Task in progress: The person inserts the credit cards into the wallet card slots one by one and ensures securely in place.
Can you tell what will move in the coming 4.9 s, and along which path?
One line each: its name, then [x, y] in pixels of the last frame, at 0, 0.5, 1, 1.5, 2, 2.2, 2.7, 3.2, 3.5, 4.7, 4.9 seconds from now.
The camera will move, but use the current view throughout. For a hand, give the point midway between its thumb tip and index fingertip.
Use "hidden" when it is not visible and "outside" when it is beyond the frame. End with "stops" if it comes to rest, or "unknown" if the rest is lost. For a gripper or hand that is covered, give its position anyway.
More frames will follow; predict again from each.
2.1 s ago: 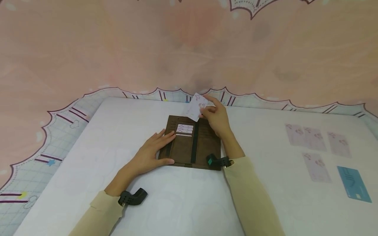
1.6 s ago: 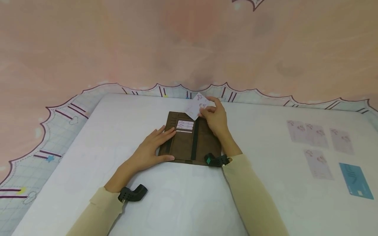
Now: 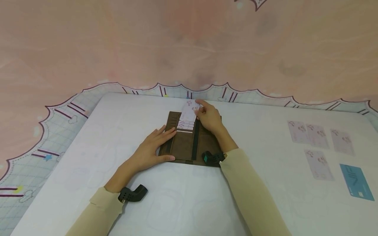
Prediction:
right hand: [192, 105] [189, 107] [189, 107] [188, 109] [188, 109] [189, 110] [188, 111] [187, 113] stops

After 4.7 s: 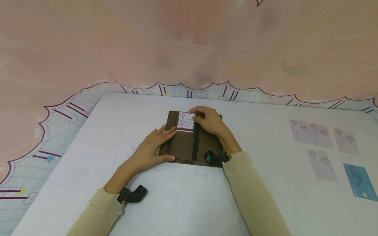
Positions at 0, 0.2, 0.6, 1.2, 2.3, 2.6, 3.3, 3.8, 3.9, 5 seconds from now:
right hand: [187, 115] [187, 115] [188, 115] [188, 116] [188, 116] [188, 116] [189, 117] [189, 117] [189, 117] [199, 109]

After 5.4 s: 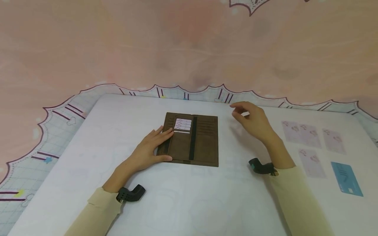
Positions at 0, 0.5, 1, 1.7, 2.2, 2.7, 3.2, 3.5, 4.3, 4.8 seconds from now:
pale pink patterned card: [292, 132] [292, 132] [292, 132] [293, 130] [293, 130] [293, 127] [291, 123] [281, 117] [239, 110] [225, 114]
right hand: [228, 110] [267, 116] [288, 127] [284, 127] [283, 127] [285, 124] [288, 113] [278, 108] [237, 103] [222, 107]

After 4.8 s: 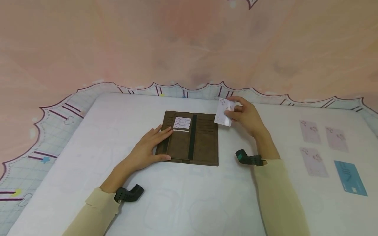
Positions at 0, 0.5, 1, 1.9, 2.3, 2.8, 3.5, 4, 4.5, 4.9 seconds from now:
pale pink patterned card: [224, 112] [211, 116] [209, 120] [207, 123] [207, 124] [206, 127] [206, 129] stops
right hand: [222, 105] [209, 109] [205, 113] [204, 117] [204, 118] [203, 121] [203, 123] [203, 125] [203, 127] [202, 128]

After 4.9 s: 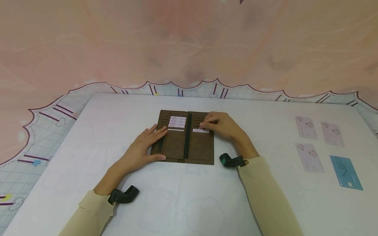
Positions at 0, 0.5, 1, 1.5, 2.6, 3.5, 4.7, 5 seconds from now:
right hand: [197, 127] [197, 129] [198, 128] [198, 127] [202, 121] [295, 140] [305, 160] [305, 158]

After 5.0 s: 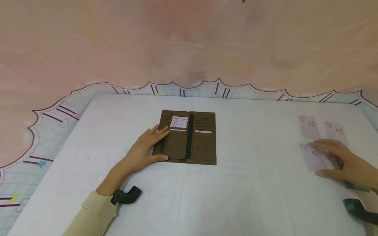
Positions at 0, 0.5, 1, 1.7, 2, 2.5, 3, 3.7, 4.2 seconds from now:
pale pink patterned card: [314, 158] [314, 157] [316, 156] [318, 151] [316, 154] [316, 144] [291, 126] [257, 110] [238, 106]
right hand: [309, 158] [307, 157] [308, 155] [310, 148] [311, 142] [315, 133] [292, 114] [257, 99] [238, 97]

